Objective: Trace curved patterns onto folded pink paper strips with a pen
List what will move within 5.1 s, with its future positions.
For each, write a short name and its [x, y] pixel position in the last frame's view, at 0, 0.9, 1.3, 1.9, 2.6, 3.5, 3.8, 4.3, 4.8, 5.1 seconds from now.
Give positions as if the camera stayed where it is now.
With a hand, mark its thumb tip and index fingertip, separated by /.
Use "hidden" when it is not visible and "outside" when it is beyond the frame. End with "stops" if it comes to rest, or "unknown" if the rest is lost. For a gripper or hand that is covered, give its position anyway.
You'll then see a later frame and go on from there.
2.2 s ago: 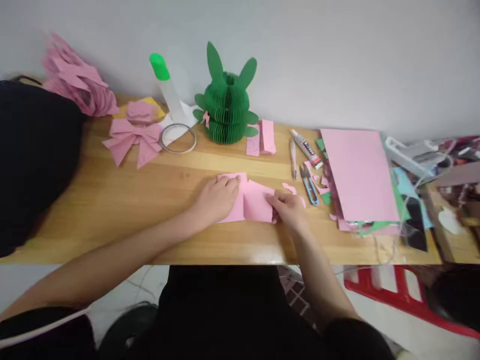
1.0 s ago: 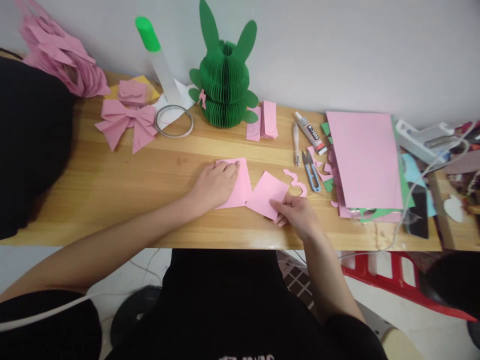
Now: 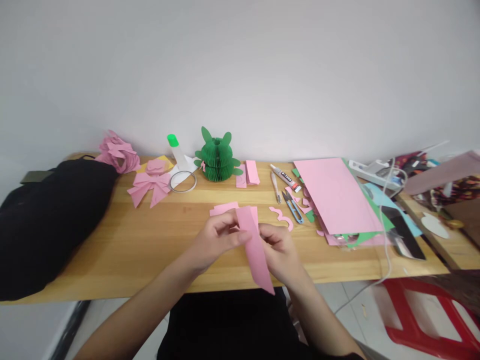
pink paper piece: [255, 248] [260, 251] [259, 261] [259, 267] [264, 263] [255, 251] [260, 242] [251, 247] [253, 249] [251, 251]
left hand: [255, 235]/[255, 227] [258, 219]/[270, 226] [258, 224]/[281, 234] [260, 226]/[251, 259] [255, 221]/[257, 225] [248, 206]/[252, 216] [263, 215]/[264, 214] [255, 216]/[256, 228] [257, 223]/[250, 245] [256, 228]/[251, 245]
right hand: [242, 232]/[261, 256] [265, 214]/[265, 214] [267, 219]/[267, 220] [268, 217]/[267, 219] [272, 218]/[271, 226] [266, 214]/[265, 222] [276, 207]/[273, 214] [269, 214]/[272, 224] [276, 218]/[281, 232] [272, 221]/[276, 235]

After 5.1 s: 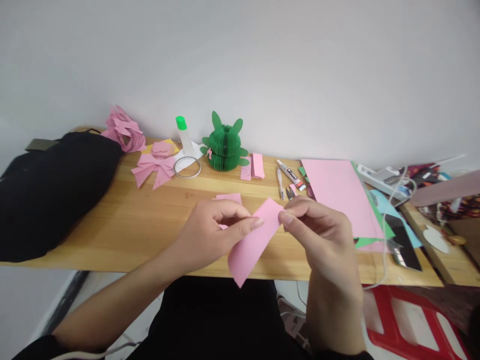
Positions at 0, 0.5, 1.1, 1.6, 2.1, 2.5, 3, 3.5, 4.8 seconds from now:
pink paper piece: [254, 241] [248, 247] [262, 231] [262, 229] [258, 233] [260, 239] [269, 237] [274, 232] [267, 234]
left hand: [261, 218]/[254, 235] [264, 203]/[268, 213] [269, 232]/[254, 254] [265, 225]/[248, 244] [280, 215]/[275, 225] [285, 225]/[283, 233] [262, 243]/[238, 258] [248, 251]/[232, 277] [262, 219]/[263, 231]
right hand: [279, 214]/[282, 227] [272, 219]/[277, 232] [286, 212]/[290, 226] [286, 210]/[291, 222] [280, 212]/[286, 226] [283, 213]/[290, 230] [289, 207]/[297, 225] [294, 204]/[306, 222] [279, 221]/[281, 229]

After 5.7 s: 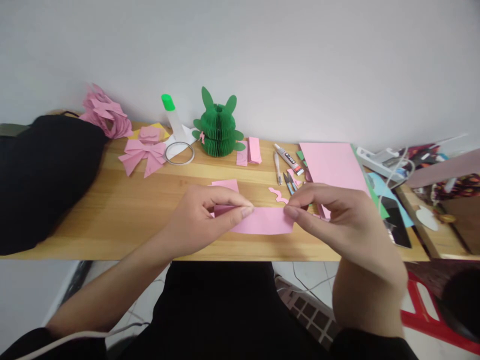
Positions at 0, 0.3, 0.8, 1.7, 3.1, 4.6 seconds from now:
pink paper piece: [259, 220] [261, 227] [263, 238] [249, 218] stops
wavy pink paper template: [278, 195] [278, 195] [278, 195] [280, 193] [246, 200] [244, 191]
left hand: [247, 208]/[253, 215] [248, 214]/[255, 227] [211, 219]/[212, 228] [214, 212]/[219, 207] [235, 201]/[240, 200] [232, 202]/[240, 199]
right hand: [286, 207]/[291, 221] [285, 214]/[290, 226] [281, 222]/[286, 231] [271, 191]/[279, 198] [246, 203]/[251, 208] [242, 200]/[250, 208]

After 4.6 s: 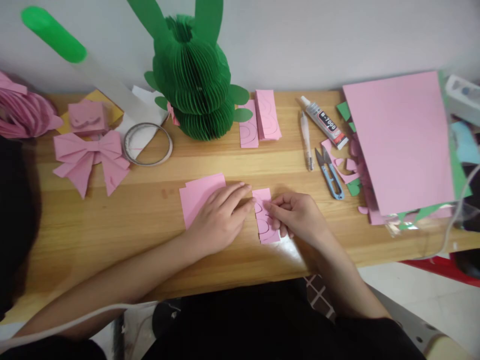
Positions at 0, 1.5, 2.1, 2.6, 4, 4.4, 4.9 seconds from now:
clear pen: [306, 140] [306, 140] [306, 140] [306, 140] [306, 140] [306, 140] [346, 167]
left hand: [243, 211]/[253, 202] [259, 231]/[256, 202] [261, 231]/[256, 202] [260, 232]/[254, 201] [256, 234]/[262, 215] [259, 234]/[261, 221] [256, 230]/[257, 224]
right hand: [257, 205]/[270, 215] [257, 204]/[271, 212] [257, 206]/[271, 212] [269, 211]/[271, 212] [268, 229]/[261, 219] [314, 140]/[314, 132] [335, 157]/[319, 152]

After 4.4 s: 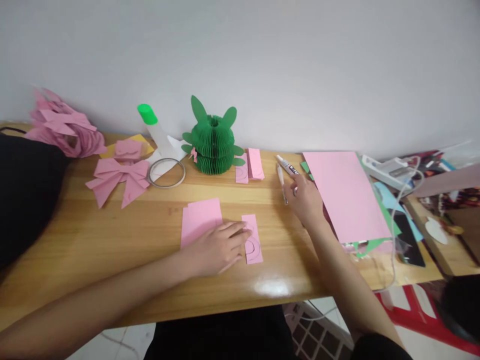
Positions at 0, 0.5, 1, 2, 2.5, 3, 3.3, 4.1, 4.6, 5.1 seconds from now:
clear pen: [282, 184] [302, 196] [300, 261] [292, 255] [293, 255] [293, 255] [292, 256] [291, 254] stops
right hand: [286, 182]/[287, 177] [296, 190]/[286, 187] [270, 231]/[265, 239] [263, 228]/[264, 247] [266, 227]/[265, 246] [265, 228]/[265, 243] [265, 228]/[265, 242] [263, 228]/[264, 240] [265, 228]/[265, 243] [262, 227]/[263, 238]

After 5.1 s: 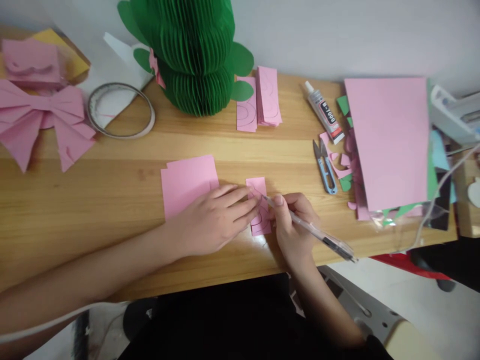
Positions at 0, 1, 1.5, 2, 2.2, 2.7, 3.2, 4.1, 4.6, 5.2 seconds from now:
clear pen: [310, 228] [309, 222] [314, 217] [312, 219] [311, 219] [308, 213] [305, 215] [300, 194] [300, 193] [306, 200]
right hand: [273, 197]/[274, 208] [271, 194]/[273, 205] [280, 188]/[278, 207] [274, 191]/[274, 205] [273, 192]/[273, 205] [268, 188]/[268, 199] [264, 189]/[264, 195] [257, 176]/[256, 184] [256, 175]/[255, 185] [266, 177]/[268, 194]

